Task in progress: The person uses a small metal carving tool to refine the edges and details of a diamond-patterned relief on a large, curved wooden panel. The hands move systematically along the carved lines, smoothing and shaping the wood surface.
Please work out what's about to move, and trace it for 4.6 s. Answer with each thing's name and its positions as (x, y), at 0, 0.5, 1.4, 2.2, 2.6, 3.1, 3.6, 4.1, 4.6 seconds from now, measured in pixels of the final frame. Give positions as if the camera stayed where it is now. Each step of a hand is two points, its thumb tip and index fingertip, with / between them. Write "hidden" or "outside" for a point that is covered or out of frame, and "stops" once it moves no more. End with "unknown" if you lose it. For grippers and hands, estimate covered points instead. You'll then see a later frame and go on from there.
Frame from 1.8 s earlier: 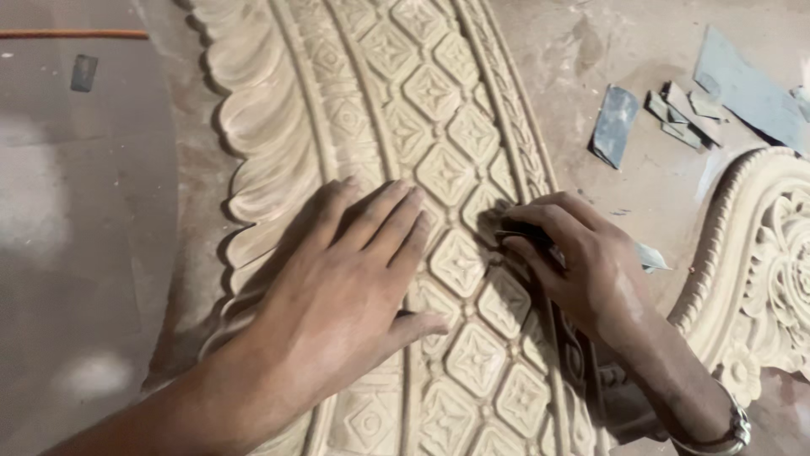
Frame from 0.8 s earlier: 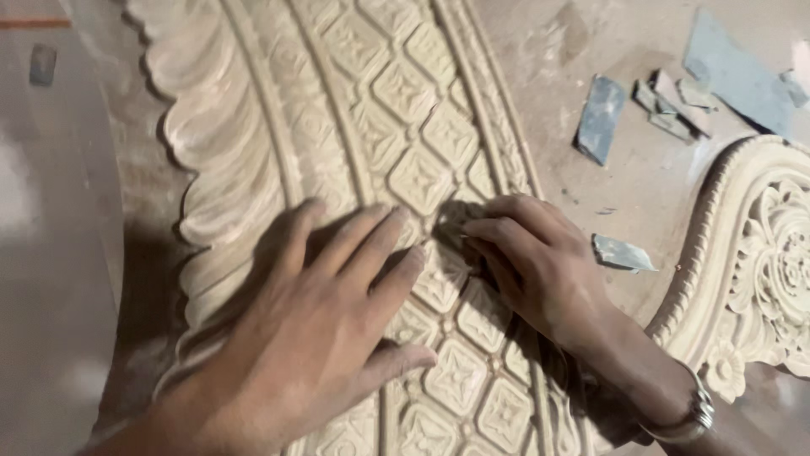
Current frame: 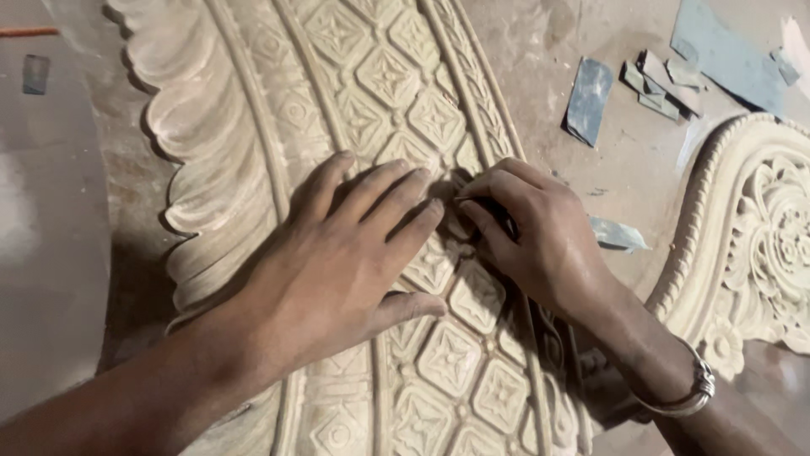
small folded gray sandpaper piece: (463, 203) (511, 203) (462, 236) (496, 208) (471, 207) (471, 202) (475, 196) hidden hidden
left hand: (436, 309)/(427, 204) (433, 303)/(436, 208) (433, 303)/(442, 210) (440, 264)/(429, 187) (435, 261)/(422, 194) (435, 257)/(421, 196) (432, 272)/(426, 210) (434, 269)/(410, 186) (438, 272)/(412, 174)
right hand: (481, 225)/(480, 210) (497, 219)/(493, 189) (489, 258)/(468, 224) (493, 219)/(489, 207) (470, 218)/(473, 203) (459, 211)/(459, 192) (471, 204)/(468, 183) (449, 241)/(454, 214) (454, 218)/(454, 191)

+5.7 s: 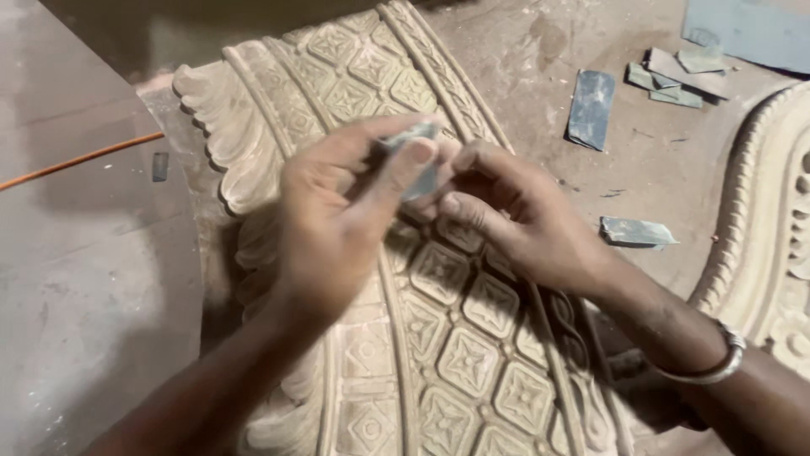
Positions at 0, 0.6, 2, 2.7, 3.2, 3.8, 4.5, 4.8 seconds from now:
small folded gray sandpaper piece: (418, 162) (429, 205) (373, 208) (413, 206) (423, 207) (396, 210) (507, 439) outside
left hand: (417, 147)/(431, 129) (425, 197)/(429, 199) (402, 226)/(404, 221) (416, 198)/(425, 200) (430, 209)/(433, 201) (410, 219)/(405, 208) outside outside
right hand: (453, 195)/(438, 180) (482, 181)/(477, 167) (474, 198)/(464, 190) (473, 209)/(466, 189) (468, 207)/(466, 188) (481, 206)/(476, 190) (532, 437)/(521, 394) outside

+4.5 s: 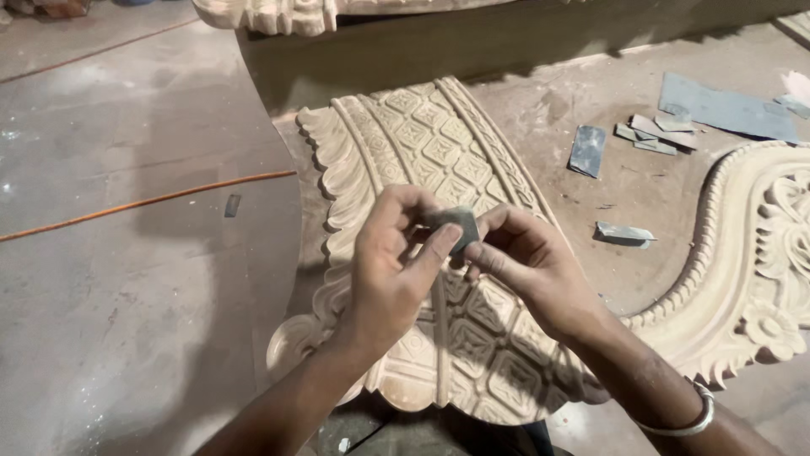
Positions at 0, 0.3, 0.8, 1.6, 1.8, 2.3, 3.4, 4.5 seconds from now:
small folded gray sandpaper piece: (458, 229) (475, 255) (511, 235) (424, 164) (416, 165) (423, 158) (414, 160) (444, 158)
left hand: (453, 235)/(436, 219) (486, 278)/(478, 279) (512, 315)/(500, 271) (409, 147)/(414, 138) (407, 145)/(414, 137) (408, 156)/(417, 151) (400, 141)/(409, 132) (385, 133)/(394, 127)
right hand: (474, 246)/(470, 232) (500, 261)/(499, 239) (525, 253)/(517, 234) (444, 194)/(431, 178) (429, 186)/(418, 171) (437, 182)/(427, 166) (428, 181)/(420, 162) (445, 185)/(432, 167)

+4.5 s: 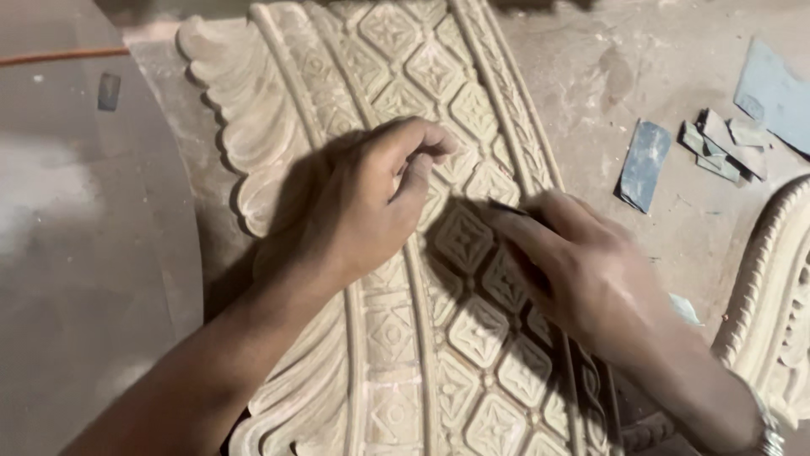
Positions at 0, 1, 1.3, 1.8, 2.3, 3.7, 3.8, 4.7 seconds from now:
small folded gray sandpaper piece: (504, 209) (448, 186) (451, 199) (434, 194) hidden (443, 216) (434, 187) (465, 208)
left hand: (421, 161)/(439, 150) (420, 163)/(431, 152) (421, 152)/(431, 139) (415, 146)/(424, 109) (419, 132)/(430, 96) (414, 160)/(428, 133) (413, 158)/(432, 129) (436, 211)/(428, 178)
right hand: (496, 258)/(480, 215) (459, 234)/(455, 215) (473, 232)/(453, 189) (446, 228)/(433, 202) (447, 217)/(442, 187) (449, 260)/(447, 245) (433, 246)/(454, 244) (475, 221)/(472, 202)

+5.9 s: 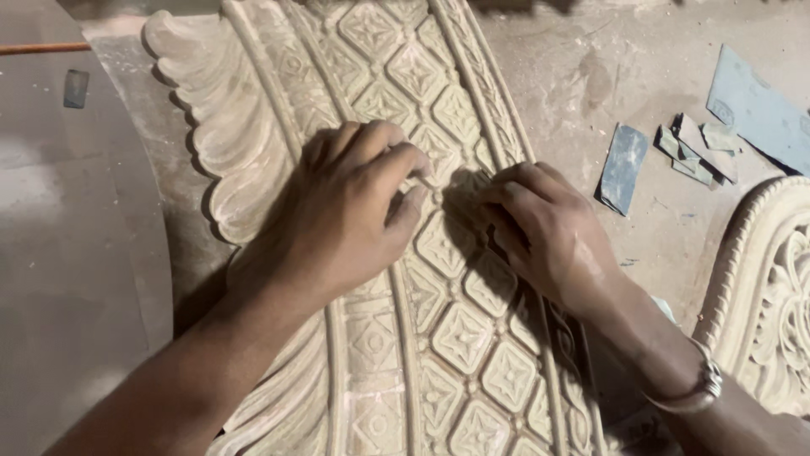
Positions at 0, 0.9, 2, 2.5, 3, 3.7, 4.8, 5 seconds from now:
small folded gray sandpaper piece: (485, 199) (471, 179) hidden (522, 212) hidden hidden hidden hidden
left hand: (419, 204)/(414, 168) (440, 249)/(441, 195) (440, 248)/(423, 147) (461, 285)/(461, 186) (465, 274)/(458, 188) (422, 217)/(409, 147) (424, 225)/(412, 161) (424, 230)/(407, 150)
right hand: (488, 220)/(485, 197) (474, 208)/(468, 182) (467, 223)/(467, 206) (530, 221)/(524, 205) (513, 246)/(507, 231) (454, 190)/(457, 159) (435, 162)/(430, 141) (444, 188)/(450, 148)

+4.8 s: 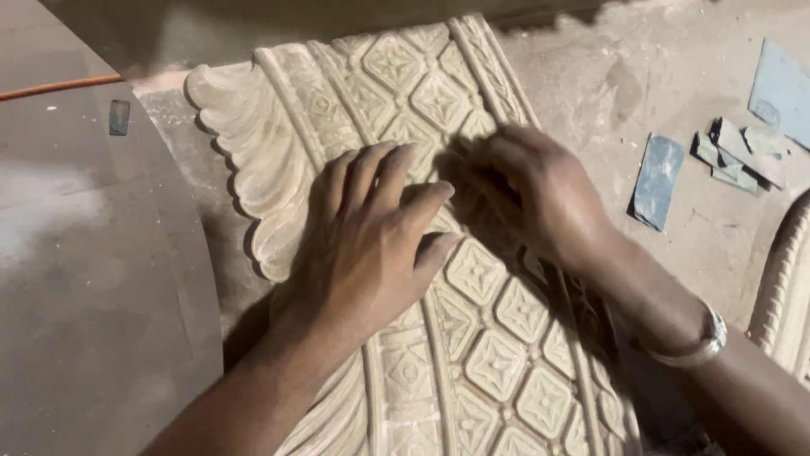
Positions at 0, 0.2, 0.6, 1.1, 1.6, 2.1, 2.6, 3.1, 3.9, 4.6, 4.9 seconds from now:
small folded gray sandpaper piece: hidden hidden hidden hidden hidden (531, 170) (510, 160) (480, 204) (476, 219) (492, 205) (488, 212)
left hand: (449, 247)/(435, 185) (449, 251)/(430, 175) (453, 256)/(423, 165) (453, 261)/(423, 157) (451, 259)/(415, 152) (463, 242)/(433, 172) (545, 162)/(531, 123) (470, 204)/(470, 201) (458, 192)/(468, 197) (473, 187)/(489, 193) (462, 194)/(488, 194)
right hand: (458, 185)/(454, 165) (469, 208)/(474, 170) (486, 176)/(483, 155) (468, 200)/(465, 161) (448, 207)/(449, 187) (533, 187)/(531, 166) (531, 183)/(510, 187) (515, 193)/(511, 185) (504, 197)/(499, 187) (496, 209)/(494, 196) (493, 208)/(494, 195)

